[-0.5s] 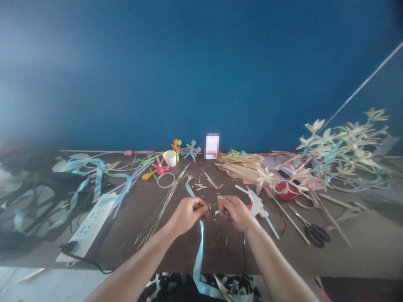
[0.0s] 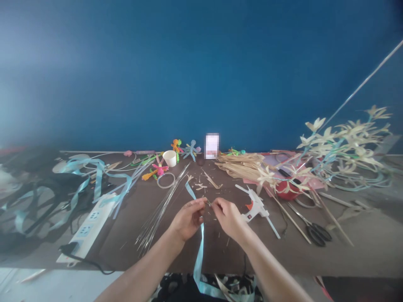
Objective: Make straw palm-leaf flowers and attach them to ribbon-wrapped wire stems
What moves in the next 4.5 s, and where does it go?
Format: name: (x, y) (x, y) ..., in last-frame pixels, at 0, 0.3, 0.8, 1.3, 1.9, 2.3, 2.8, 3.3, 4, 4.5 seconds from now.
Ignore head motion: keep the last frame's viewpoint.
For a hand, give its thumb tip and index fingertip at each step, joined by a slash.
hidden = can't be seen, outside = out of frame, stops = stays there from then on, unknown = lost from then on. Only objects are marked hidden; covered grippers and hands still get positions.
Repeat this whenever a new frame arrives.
left hand: (204, 204)/(205, 200) (207, 206)/(212, 202) (208, 212)/(210, 214) (207, 215)/(210, 213) (208, 208)/(209, 209) (211, 206)/(211, 208) (209, 205)/(209, 207) (211, 208)/(212, 201) (209, 204)/(211, 203) (209, 209)/(212, 204)
right hand: (215, 204)/(215, 212) (215, 211)/(212, 213) (214, 209)/(209, 209) (212, 208)/(213, 211) (214, 211)/(212, 209) (215, 206)/(214, 209) (216, 207)/(213, 207) (216, 205)/(215, 210) (219, 202)/(219, 205) (221, 200)/(220, 204)

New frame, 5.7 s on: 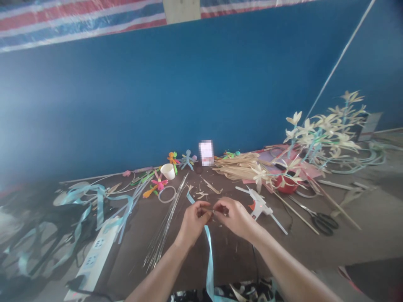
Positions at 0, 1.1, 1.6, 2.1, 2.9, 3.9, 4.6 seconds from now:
left hand: (212, 212)/(211, 206) (213, 215)/(213, 212) (211, 212)/(210, 208) (211, 213)/(211, 209) (212, 212)/(215, 210) (214, 215)/(217, 216) (212, 214)/(215, 214)
right hand: (220, 213)/(215, 210) (218, 216)/(217, 217) (218, 213)/(217, 212) (218, 209)/(216, 212) (216, 212)/(217, 214) (216, 208)/(216, 211) (217, 205)/(217, 210)

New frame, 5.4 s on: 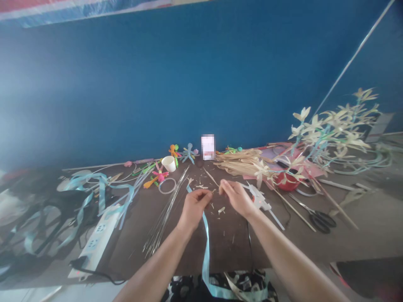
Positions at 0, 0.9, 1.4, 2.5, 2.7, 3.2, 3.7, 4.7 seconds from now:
small pale palm-leaf petal piece: (221, 210) (221, 210) (219, 208) (204, 196) (205, 197) (206, 194) (210, 195) (210, 200)
left hand: (212, 196)/(214, 197) (206, 189)/(206, 188) (188, 199)/(189, 198) (204, 195)/(204, 196) (205, 196)/(207, 196) (205, 197)/(205, 197) stops
right hand: (223, 183)/(220, 196) (217, 188)/(216, 185) (225, 212)/(221, 212) (208, 192)/(208, 191) (208, 193)/(208, 192) (210, 194)/(208, 189) (212, 198)/(213, 200) (215, 198)/(217, 202)

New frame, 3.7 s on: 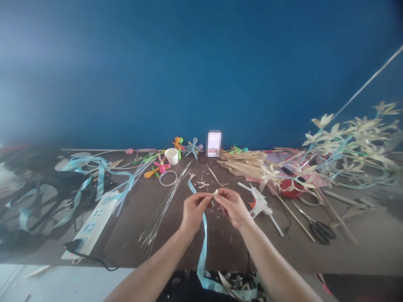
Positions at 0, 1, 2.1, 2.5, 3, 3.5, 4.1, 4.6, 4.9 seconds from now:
small pale palm-leaf petal piece: (215, 193) (215, 197) (217, 201) (216, 197) (214, 195) (214, 196) (212, 195) (213, 194) (215, 193)
left hand: (210, 198)/(211, 195) (209, 196)/(211, 195) (216, 205)/(216, 205) (214, 202)/(215, 204) (212, 200)/(215, 203) (213, 202)/(216, 204) (211, 199)/(214, 202) (213, 200)/(214, 199) (215, 200)/(216, 199)

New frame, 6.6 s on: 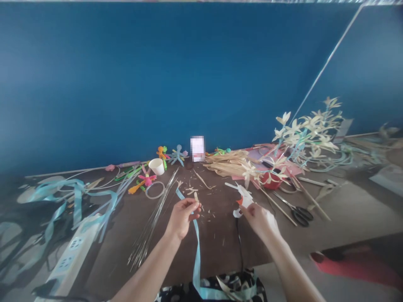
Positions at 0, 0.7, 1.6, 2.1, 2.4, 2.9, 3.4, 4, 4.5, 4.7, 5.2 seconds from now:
white hot glue gun: (246, 198) (252, 199) (227, 205) (224, 205) (225, 205) (224, 206) (225, 205) (229, 204) (243, 203) (255, 198) (258, 198)
right hand: (243, 207)/(248, 215) (251, 204)/(254, 215) (227, 219)/(228, 220) (225, 218)/(225, 213) (225, 219)/(225, 215) (226, 220)/(227, 218) (228, 218)/(230, 220) (230, 218)/(232, 221) (246, 211)/(236, 216) (255, 204)/(249, 210) (252, 204)/(260, 216)

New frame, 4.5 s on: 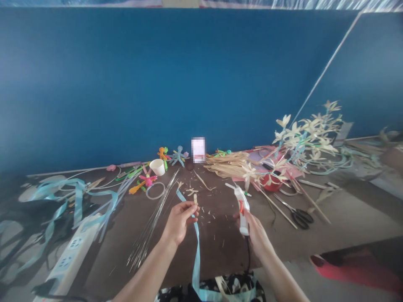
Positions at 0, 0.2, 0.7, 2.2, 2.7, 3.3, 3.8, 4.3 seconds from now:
white hot glue gun: (242, 204) (255, 199) (257, 200) (254, 202) (254, 205) stops
small pale palm-leaf petal piece: (195, 199) (196, 199) (199, 201) (201, 202) (205, 203) (206, 205) (204, 208) (199, 209)
left hand: (196, 207)/(197, 206) (198, 207)/(198, 206) (200, 209)/(201, 208) (203, 210)/(203, 209) (206, 211)/(206, 211) (206, 213)/(207, 214) (206, 217)/(206, 210) (198, 216)/(199, 209)
right hand: (245, 213)/(235, 217) (254, 206)/(249, 211) (251, 206)/(259, 217) (252, 207)/(259, 217) (214, 211)/(211, 208) (209, 211)/(208, 212) (207, 213)/(207, 215) (202, 214)/(201, 214)

